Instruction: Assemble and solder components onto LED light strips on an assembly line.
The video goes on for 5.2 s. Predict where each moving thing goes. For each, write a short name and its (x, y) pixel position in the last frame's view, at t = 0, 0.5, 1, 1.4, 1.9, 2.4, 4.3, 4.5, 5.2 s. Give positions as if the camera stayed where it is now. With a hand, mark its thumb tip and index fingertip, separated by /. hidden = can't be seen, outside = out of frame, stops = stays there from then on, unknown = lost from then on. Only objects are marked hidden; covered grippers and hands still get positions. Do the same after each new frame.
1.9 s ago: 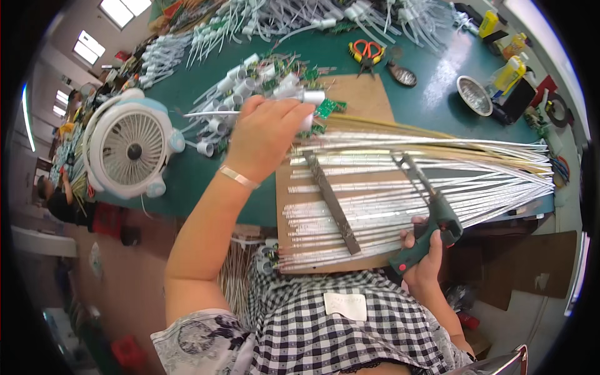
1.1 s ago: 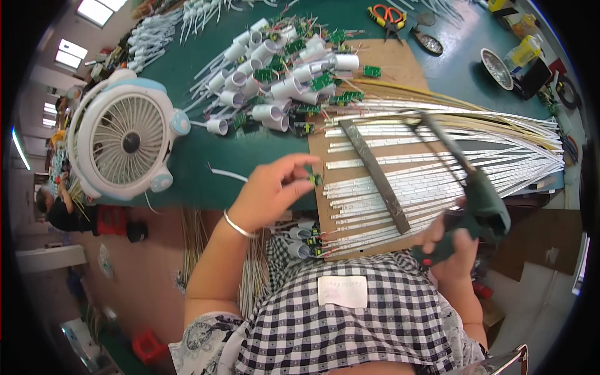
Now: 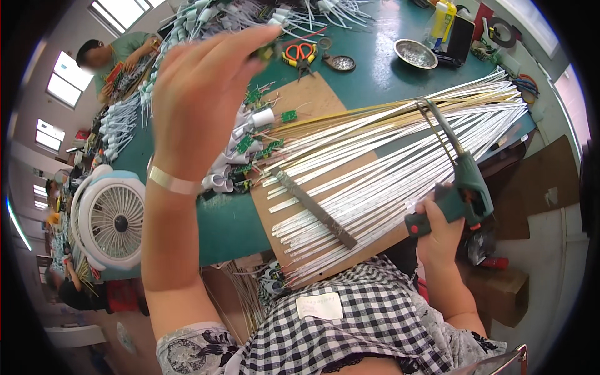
green soldering gun: (467, 186) (477, 200) (466, 203) (474, 221) (436, 227) (393, 250) (390, 277) (386, 276) (381, 275)
white end cap with cable and green circuit board: (258, 52) (329, 77) (329, 77) (329, 77) (329, 77) (329, 77) (329, 77) (329, 77) hidden
white end cap with cable and green circuit board: (263, 118) (263, 118) (262, 109) (262, 100) (267, 192) (275, 260) stops
left hand: (246, 60)/(271, 31) (330, 93)/(333, 88) (299, 120)/(298, 120) (280, 47)/(286, 51) (240, 180)/(244, 180) (282, 255)/(282, 253) stops
right hand: (426, 203)/(443, 182) (444, 214)/(458, 196) (431, 219)/(446, 198) (436, 239)/(454, 217) (396, 253)/(412, 225) (366, 278)/(369, 248) (381, 291)/(378, 274) (378, 290)/(373, 273) (375, 288)/(369, 266)

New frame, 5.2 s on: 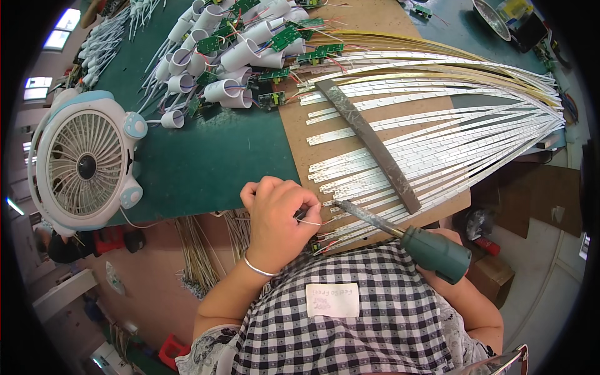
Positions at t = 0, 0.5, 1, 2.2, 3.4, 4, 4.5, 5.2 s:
green soldering gun: (427, 249) (426, 247) (425, 245) (444, 239) (429, 250) (437, 244) (477, 209) (474, 207)
white end cap with cable and green circuit board: (301, 214) (300, 212) (305, 215) (307, 221) (302, 215) (304, 216) (306, 215) (279, 226)
left hand: (312, 209)/(310, 209) (312, 209)/(309, 210) (312, 208)/(313, 207) (313, 211)/(315, 206) (312, 208)/(311, 209) (313, 208)/(312, 210) (314, 208)/(312, 206) (223, 75)/(217, 69)
right hand: (415, 262)/(417, 237) (415, 260)/(417, 238) (412, 261)/(414, 239) (425, 250)/(423, 241) (413, 262)/(415, 243) (417, 259)/(426, 230) (464, 232)/(454, 198) (462, 228)/(453, 201)

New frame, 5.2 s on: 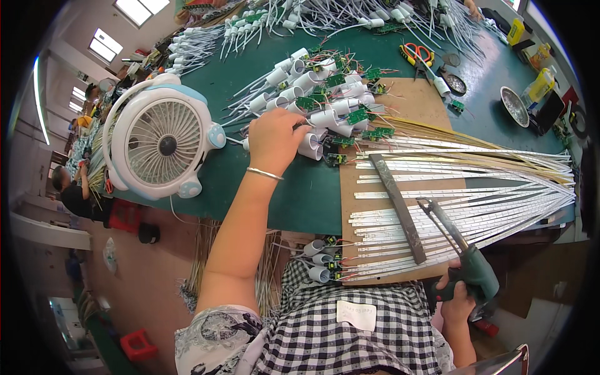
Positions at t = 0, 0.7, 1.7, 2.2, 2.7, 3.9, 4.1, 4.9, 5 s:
green soldering gun: (472, 266) (444, 236) (439, 220) (435, 229) (424, 229) (436, 238) (457, 269) (428, 305) (427, 305)
white end cap with cable and green circuit board: (298, 127) (312, 204) (345, 224) (339, 232) (341, 233) (248, 186) (309, 216) (306, 223) (306, 223)
left hand: (305, 128)/(301, 121) (348, 235)/(339, 225) (388, 264)/(388, 247) (374, 253)/(376, 247) (378, 259)/(378, 253) (321, 239)/(331, 230) (338, 258)/(345, 253) (343, 261)/(354, 253) (343, 260)/(354, 253)
right hand: (459, 282)/(456, 262) (407, 267)/(415, 248) (401, 243)/(404, 236) (397, 254)/(405, 239) (389, 259)/(396, 242) (399, 266)/(402, 259) (414, 291)/(423, 270) (416, 313)/(414, 301) (416, 312)/(413, 301)

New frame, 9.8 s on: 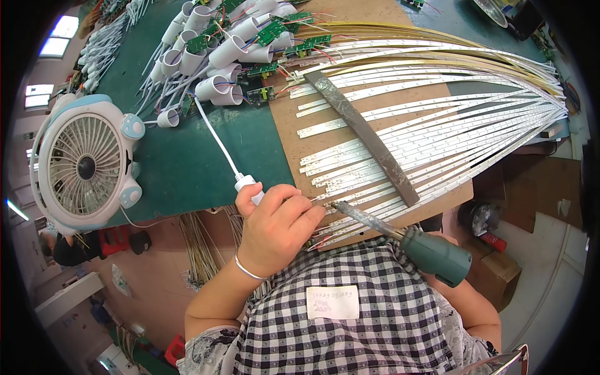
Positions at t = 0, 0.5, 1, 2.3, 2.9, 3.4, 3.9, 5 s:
green soldering gun: (427, 251) (423, 251) (547, 146) hidden (446, 238) (430, 248) (440, 245) (439, 246)
right hand: (411, 264)/(409, 245) (408, 270)/(409, 240) (528, 159)/(524, 131) unknown

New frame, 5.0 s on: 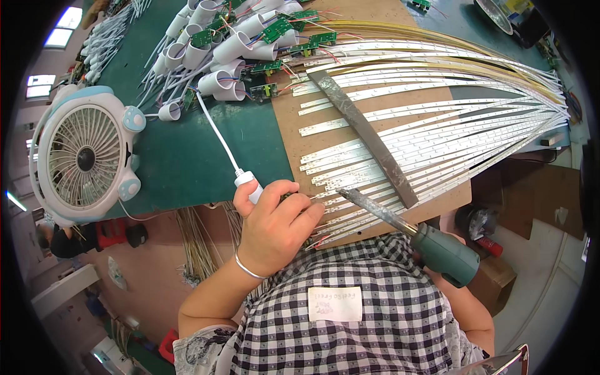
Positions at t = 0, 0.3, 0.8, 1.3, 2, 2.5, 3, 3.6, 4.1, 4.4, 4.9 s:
green soldering gun: (436, 247) (437, 248) (436, 247) (431, 251) (428, 251) (437, 247) (444, 246) (445, 237) (450, 233) (457, 233) (467, 228)
white end cap with cable and green circuit board: (248, 186) (248, 184) (245, 182) (249, 182) (249, 182) (249, 181) (246, 183) (254, 194) (268, 221) hidden hidden
left hand: (308, 214)/(316, 210) (308, 213)/(316, 210) (308, 214)/(313, 212) (310, 215)/(313, 213) (310, 215)/(314, 213) (310, 216)/(314, 212) (309, 215)/(314, 212) (276, 201)/(270, 190) (288, 224)/(282, 205) (316, 237)/(313, 218) (333, 217)/(325, 160)
right hand: (416, 263)/(416, 243) (417, 261)/(416, 243) (417, 261)/(415, 241) (414, 261)/(413, 245) (414, 262)/(409, 247) (417, 264)/(415, 245) (421, 259)/(418, 242) (424, 254)/(425, 233) (428, 249)/(427, 229) (441, 250)/(430, 223) (450, 255)/(438, 218)

